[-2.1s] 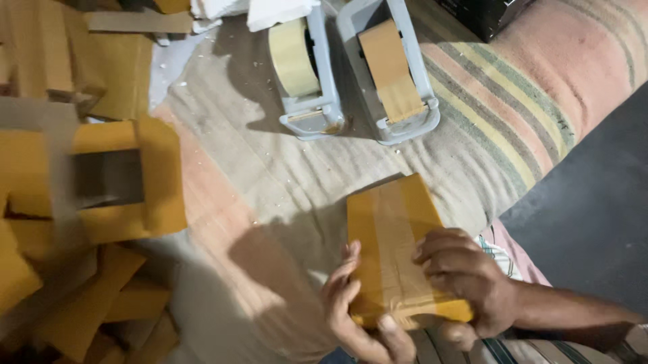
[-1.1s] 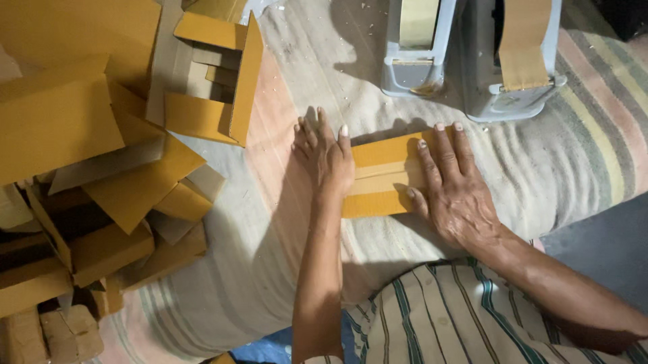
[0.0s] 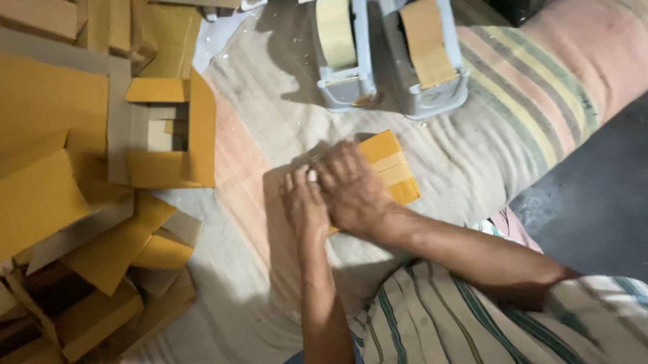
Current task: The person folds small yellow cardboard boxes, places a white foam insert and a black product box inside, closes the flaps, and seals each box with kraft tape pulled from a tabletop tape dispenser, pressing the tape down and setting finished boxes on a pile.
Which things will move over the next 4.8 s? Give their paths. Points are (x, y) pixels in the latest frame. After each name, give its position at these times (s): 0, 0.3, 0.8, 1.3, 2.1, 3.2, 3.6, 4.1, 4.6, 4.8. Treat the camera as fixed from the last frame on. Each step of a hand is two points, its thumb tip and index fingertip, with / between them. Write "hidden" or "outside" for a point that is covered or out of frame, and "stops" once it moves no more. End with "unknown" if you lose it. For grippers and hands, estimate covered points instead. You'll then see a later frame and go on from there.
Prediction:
small yellow taped cardboard box: (373, 174) (357, 182) (352, 185) (356, 182) (369, 207) (376, 209) (373, 203) (373, 196) stops
strip of kraft tape: hidden hidden hidden hidden hidden hidden hidden (419, 73) (432, 98) (432, 109)
left hand: (309, 174)/(303, 167) (299, 176)/(296, 174) (309, 186)/(286, 173) (313, 181)/(291, 165) (328, 149)/(324, 152) (330, 160)/(317, 158) (340, 158)/(337, 152) (371, 107)/(420, 105) (365, 107)/(419, 105) (390, 104)/(417, 102)
right hand: (323, 197)/(320, 162) (320, 181)/(329, 162) (368, 160)/(377, 114) (335, 178)/(336, 134) (406, 217)/(416, 177) (348, 154)/(350, 139) (449, 124)/(454, 101) (431, 68)/(456, 24) (445, 107)/(475, 69) (444, 118)/(466, 91)

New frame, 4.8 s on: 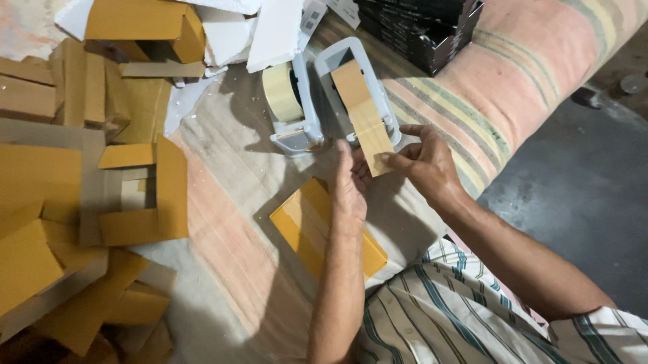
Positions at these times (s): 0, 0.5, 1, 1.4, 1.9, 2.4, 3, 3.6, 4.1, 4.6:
small yellow taped cardboard box: (322, 233) (322, 233) (322, 233) (322, 233) (322, 233) (322, 233) (322, 233) (329, 236) (326, 243) (300, 234)
strip of kraft tape: (376, 149) (371, 151) (374, 161) (371, 162) (340, 194) (290, 194) (298, 193) (296, 192) (297, 194) (294, 208)
left hand: (339, 148)/(366, 143) (353, 136)/(357, 136) (367, 140)/(366, 139) (369, 150)/(367, 155) (319, 196)/(317, 185) (278, 210)/(272, 206) (285, 209)/(277, 203) (287, 209)/(272, 209) (290, 217)/(279, 213) (291, 225)/(257, 212)
right hand: (385, 157)/(404, 130) (381, 161)/(390, 170) (385, 173)/(391, 180) (384, 178)/(389, 172) (361, 197)/(355, 168) (297, 186)/(271, 154) (306, 184)/(275, 155) (306, 180)/(279, 148) (326, 203)/(328, 170) (304, 210)/(309, 164)

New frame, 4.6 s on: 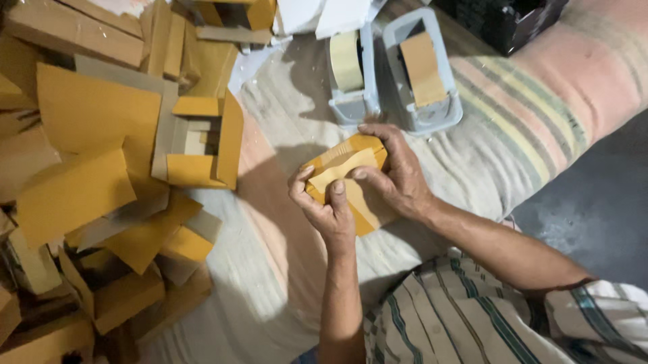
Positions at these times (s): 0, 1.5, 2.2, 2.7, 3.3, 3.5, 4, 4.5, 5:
small yellow taped cardboard box: (354, 184) (337, 176) (343, 196) (354, 222) (357, 215) (356, 224) (346, 219) (343, 194) (336, 198)
strip of kraft tape: (344, 170) (337, 184) (343, 198) (359, 214) (360, 214) (358, 220) hidden hidden hidden
left hand: (340, 185)/(308, 170) (323, 188)/(318, 196) (320, 209)/(296, 196) (325, 225)/(320, 201) (306, 251)/(328, 205) (327, 268)/(305, 203) (326, 197)/(304, 169) (285, 189)/(291, 182) (288, 191)/(289, 193)
right hand: (354, 173)/(365, 129) (344, 177)/(365, 169) (353, 188)/(355, 150) (350, 215)/(379, 163) (421, 189)/(401, 154) (420, 202)/(399, 146) (365, 174)/(364, 171) (284, 208)/(290, 181) (347, 180)/(358, 137)

